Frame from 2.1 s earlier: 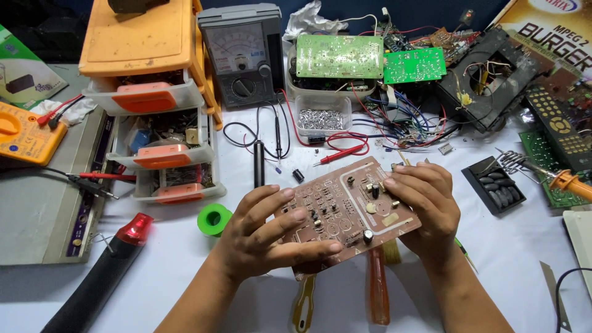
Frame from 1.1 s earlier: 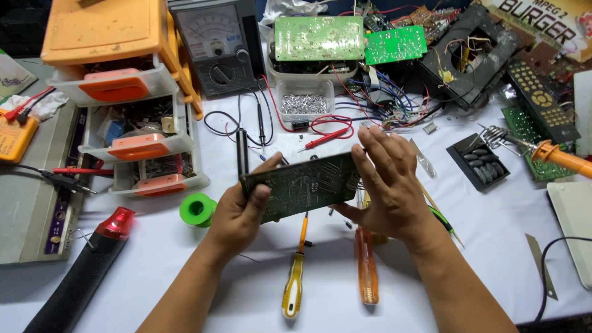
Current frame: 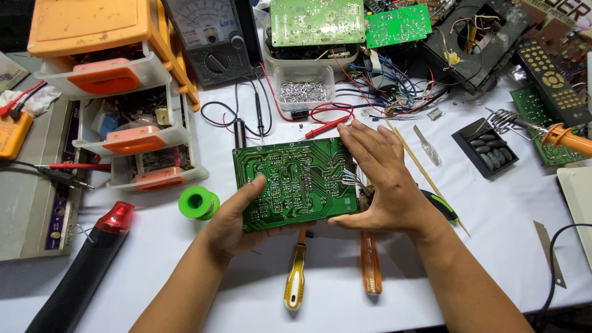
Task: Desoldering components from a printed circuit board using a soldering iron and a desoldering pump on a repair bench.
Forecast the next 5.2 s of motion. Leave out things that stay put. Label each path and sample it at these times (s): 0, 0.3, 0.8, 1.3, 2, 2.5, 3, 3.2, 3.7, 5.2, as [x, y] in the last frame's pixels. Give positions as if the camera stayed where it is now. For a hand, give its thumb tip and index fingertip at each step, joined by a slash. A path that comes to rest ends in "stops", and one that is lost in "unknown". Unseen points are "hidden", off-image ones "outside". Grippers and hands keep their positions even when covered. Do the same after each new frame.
green and brown circuit board: [296, 183] [297, 185] [295, 178] [299, 190] [316, 134] [304, 143] [309, 141] stops
black and yellow desoldering pump: [240, 137] [240, 137] [240, 137] [240, 137] [240, 137] [240, 137] [240, 137] [240, 137] [208, 139] [197, 167]
orange soldering iron: [561, 137] [561, 137] [561, 137] [561, 137] [561, 137] [561, 137] [561, 137] [561, 137] [561, 137] [578, 142]
left hand: [258, 166]/[302, 176] [277, 186]/[305, 184] [278, 188]/[302, 179] [282, 203]/[300, 191] [180, 150]/[184, 114] [185, 151]/[165, 116] [169, 148]/[168, 120] [155, 149]/[151, 122] [192, 191]/[148, 136] [181, 170]/[189, 133]
right hand: [325, 221]/[340, 131] [327, 222]/[338, 132] [331, 211]/[344, 129] [331, 226]/[339, 144] [344, 176]/[352, 96] [323, 186]/[316, 112] [269, 144]/[218, 153] [247, 161]/[233, 166] [234, 148]/[229, 129] outside/[586, 132]

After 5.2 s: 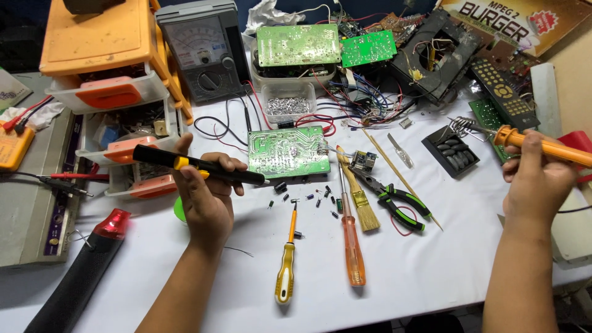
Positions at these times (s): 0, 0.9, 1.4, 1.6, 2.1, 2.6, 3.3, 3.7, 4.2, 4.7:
black and yellow desoldering pump: [198, 166] [241, 131] [251, 132] [253, 134] [251, 134] [250, 136] [253, 138] [253, 138] [260, 142] [247, 129]
orange soldering iron: [523, 141] [501, 126] [394, 153] [388, 154] [381, 159] [375, 162] [373, 162] [373, 162] [373, 162] [395, 152]
left hand: [182, 171]/[189, 139] [252, 140]/[244, 112] [252, 141]/[253, 116] [253, 142]/[254, 117] [254, 144]/[252, 116] [257, 147]/[252, 119] [261, 149]/[256, 121] [261, 148]/[256, 120] [269, 151]/[269, 131] [251, 137]/[244, 112]
right hand: [533, 133]/[528, 133] [492, 120]/[497, 113] [387, 151]/[384, 150] [383, 154]/[379, 154] [378, 160]/[376, 160] [371, 162]/[368, 160] [370, 162]/[369, 161] [370, 163]/[368, 161] [370, 163]/[368, 160] [394, 149]/[390, 152]

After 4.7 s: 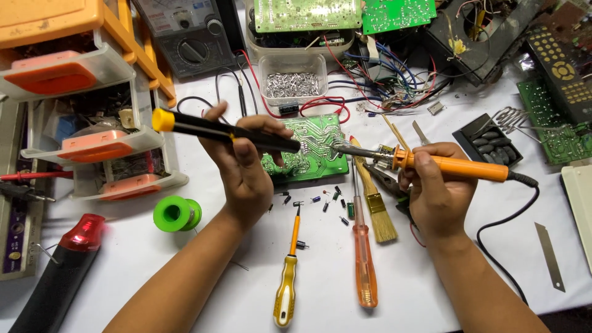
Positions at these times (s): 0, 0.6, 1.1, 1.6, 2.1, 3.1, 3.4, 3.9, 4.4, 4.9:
black and yellow desoldering pump: [231, 133] [245, 6] [248, 3] [251, 102] [256, 143] [256, 140] [258, 138] [254, 136] [259, 137] [266, 137]
orange soldering iron: [427, 162] [433, 165] [430, 164] [427, 168] [415, 171] stops
left hand: [237, 146]/[227, 108] outside/[259, 18] outside/[261, 5] [263, 121]/[266, 90] [265, 157]/[271, 128] [268, 154]/[275, 129] [270, 152]/[277, 127] [266, 151]/[272, 125] [271, 152]/[278, 128] [277, 150]/[284, 128]
right hand: [423, 153]/[416, 154] [422, 156]/[421, 159] [422, 157]/[418, 158] [418, 158]/[411, 160] [405, 161]/[401, 161] stops

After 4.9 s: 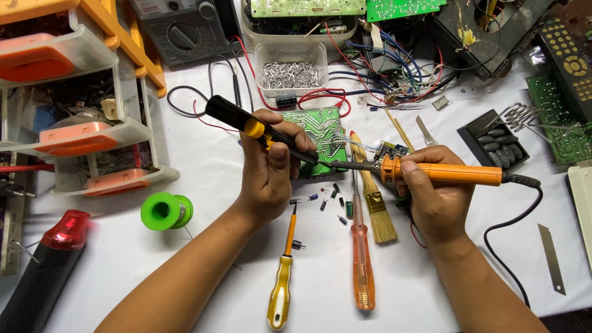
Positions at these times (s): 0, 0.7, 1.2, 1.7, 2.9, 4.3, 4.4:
black and yellow desoldering pump: [262, 132] [233, 95] outside outside [251, 145] [268, 135] [268, 137]
orange soldering iron: [417, 171] [439, 161] [446, 166] [443, 166] [416, 172] stops
left hand: [273, 147]/[281, 123] [250, 102]/[234, 63] outside outside [262, 156]/[269, 126] [282, 149]/[289, 128] [279, 147]/[288, 129]
right hand: [409, 164]/[405, 164] [434, 152]/[432, 156] [437, 156]/[434, 162] [435, 156]/[431, 160] [409, 162]/[403, 160] stops

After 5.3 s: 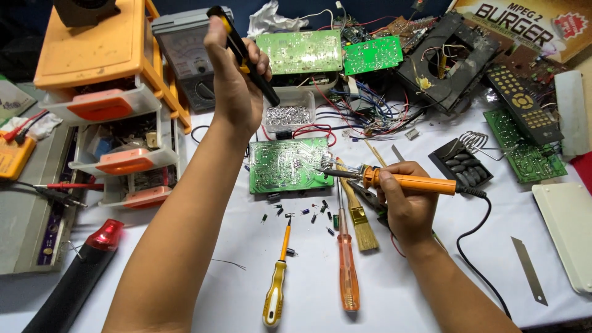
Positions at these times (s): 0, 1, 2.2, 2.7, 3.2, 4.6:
black and yellow desoldering pump: [244, 57] [241, 142] [246, 155] [249, 154] [255, 154] [245, 59]
orange soldering iron: [392, 179] [380, 183] [377, 182] [378, 181] [378, 182] [394, 177]
left hand: [214, 30]/[252, 60] [246, 154]/[249, 127] [253, 166]/[258, 144] [256, 165]/[261, 145] [262, 165]/[268, 145] [233, 48]/[250, 59]
right hand: [385, 172]/[384, 175] [372, 174]/[370, 174] [372, 175]/[370, 174] [371, 172]/[370, 172] [371, 173]/[370, 173] [390, 169]/[389, 172]

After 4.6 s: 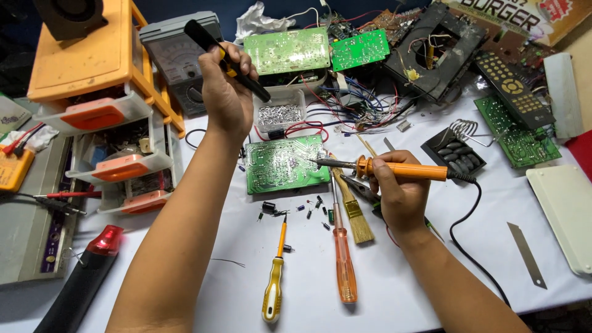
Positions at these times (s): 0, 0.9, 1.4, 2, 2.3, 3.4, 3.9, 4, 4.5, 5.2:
black and yellow desoldering pump: [228, 61] [237, 60] [235, 72] [226, 70] [226, 63] [221, 71] [217, 73] [208, 73] [168, 86] [249, 236]
orange soldering iron: [382, 168] [383, 168] [381, 169] [381, 169] [381, 169] [381, 170] [381, 170] [386, 170] [414, 147] [422, 148]
left hand: [215, 51]/[232, 60] [253, 60]/[251, 53] [187, 54]/[236, 75] [213, 60]/[229, 67] [228, 54]/[230, 45] [206, 61]/[222, 67] [201, 63]/[215, 69] [192, 63]/[205, 67] [133, 80]/[161, 75] [247, 241]/[264, 244]
right hand: [378, 161]/[377, 164] [377, 161]/[376, 163] [376, 162]/[374, 164] [375, 163]/[374, 165] [376, 162]/[375, 164] [376, 162]/[374, 165] [376, 162]/[374, 165] [382, 164]/[380, 166] [401, 148]/[410, 134] [415, 145]/[422, 137]

